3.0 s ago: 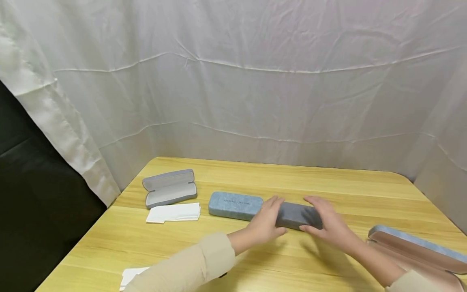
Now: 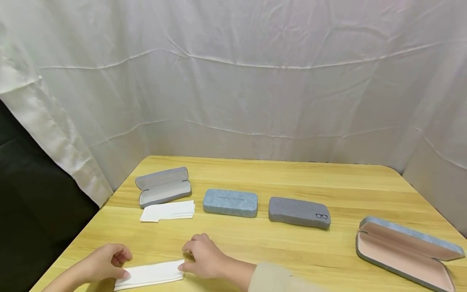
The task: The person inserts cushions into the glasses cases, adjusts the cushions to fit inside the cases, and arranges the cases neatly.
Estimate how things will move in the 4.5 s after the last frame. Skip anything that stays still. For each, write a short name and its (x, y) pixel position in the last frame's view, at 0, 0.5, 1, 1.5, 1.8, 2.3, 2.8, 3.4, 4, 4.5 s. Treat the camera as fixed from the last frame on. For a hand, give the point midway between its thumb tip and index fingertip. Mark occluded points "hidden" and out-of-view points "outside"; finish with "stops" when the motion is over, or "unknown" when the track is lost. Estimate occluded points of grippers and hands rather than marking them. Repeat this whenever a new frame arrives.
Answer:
white folded cloth cushion: (150, 275) (150, 274) (150, 275) (163, 256) (167, 253) (178, 243) (197, 235) (221, 227) (246, 223) (264, 225)
right hand: (181, 261) (180, 267) (182, 270) (193, 251) (195, 249) (208, 241) (225, 230) (250, 222) (274, 221) (293, 223)

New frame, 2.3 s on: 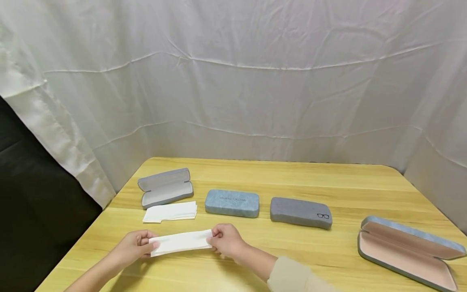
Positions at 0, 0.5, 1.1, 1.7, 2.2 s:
white folded cloth cushion: (181, 243) (200, 235) (224, 227) (249, 223) (267, 224)
left hand: (162, 244) (180, 239) (205, 230) (229, 223) (247, 222)
right hand: (210, 241) (227, 230) (252, 222) (276, 220) (295, 223)

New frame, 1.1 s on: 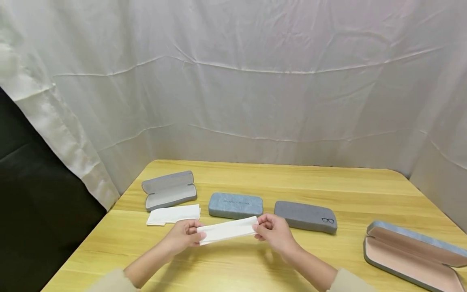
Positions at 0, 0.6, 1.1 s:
white folded cloth cushion: (228, 230) (253, 226) (271, 228)
left hand: (209, 233) (233, 226) (251, 226)
right hand: (255, 226) (280, 224) (299, 227)

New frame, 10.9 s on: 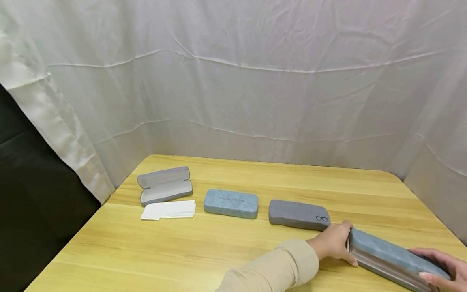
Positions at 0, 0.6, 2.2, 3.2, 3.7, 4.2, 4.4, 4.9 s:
left hand: (357, 245) (357, 246) (351, 250) (305, 243) (278, 247) (236, 230) (220, 228) (177, 218)

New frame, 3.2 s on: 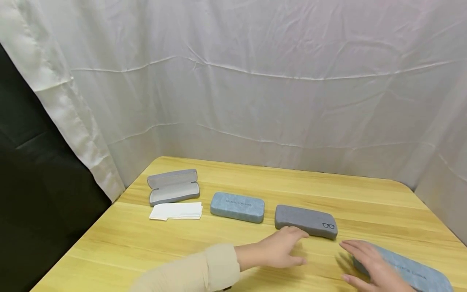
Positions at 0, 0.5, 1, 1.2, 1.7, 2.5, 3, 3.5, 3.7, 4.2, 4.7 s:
left hand: (310, 249) (283, 252) (242, 233) (226, 230) (184, 218) (153, 206) (153, 207) (158, 210) (158, 209) (159, 206) (161, 201)
right hand: (340, 259) (310, 251) (283, 240) (271, 234) (241, 220) (206, 207) (198, 205) (198, 208) stops

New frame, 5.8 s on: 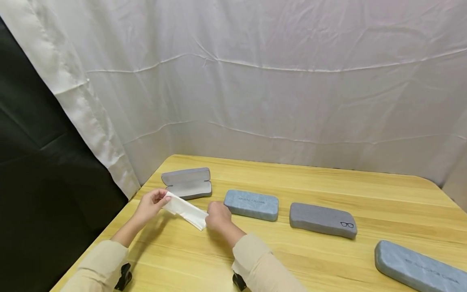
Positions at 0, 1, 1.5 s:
white folded cloth cushion with stepped edge: (186, 210) (187, 197) (185, 194)
right hand: (212, 218) (209, 199) (206, 195)

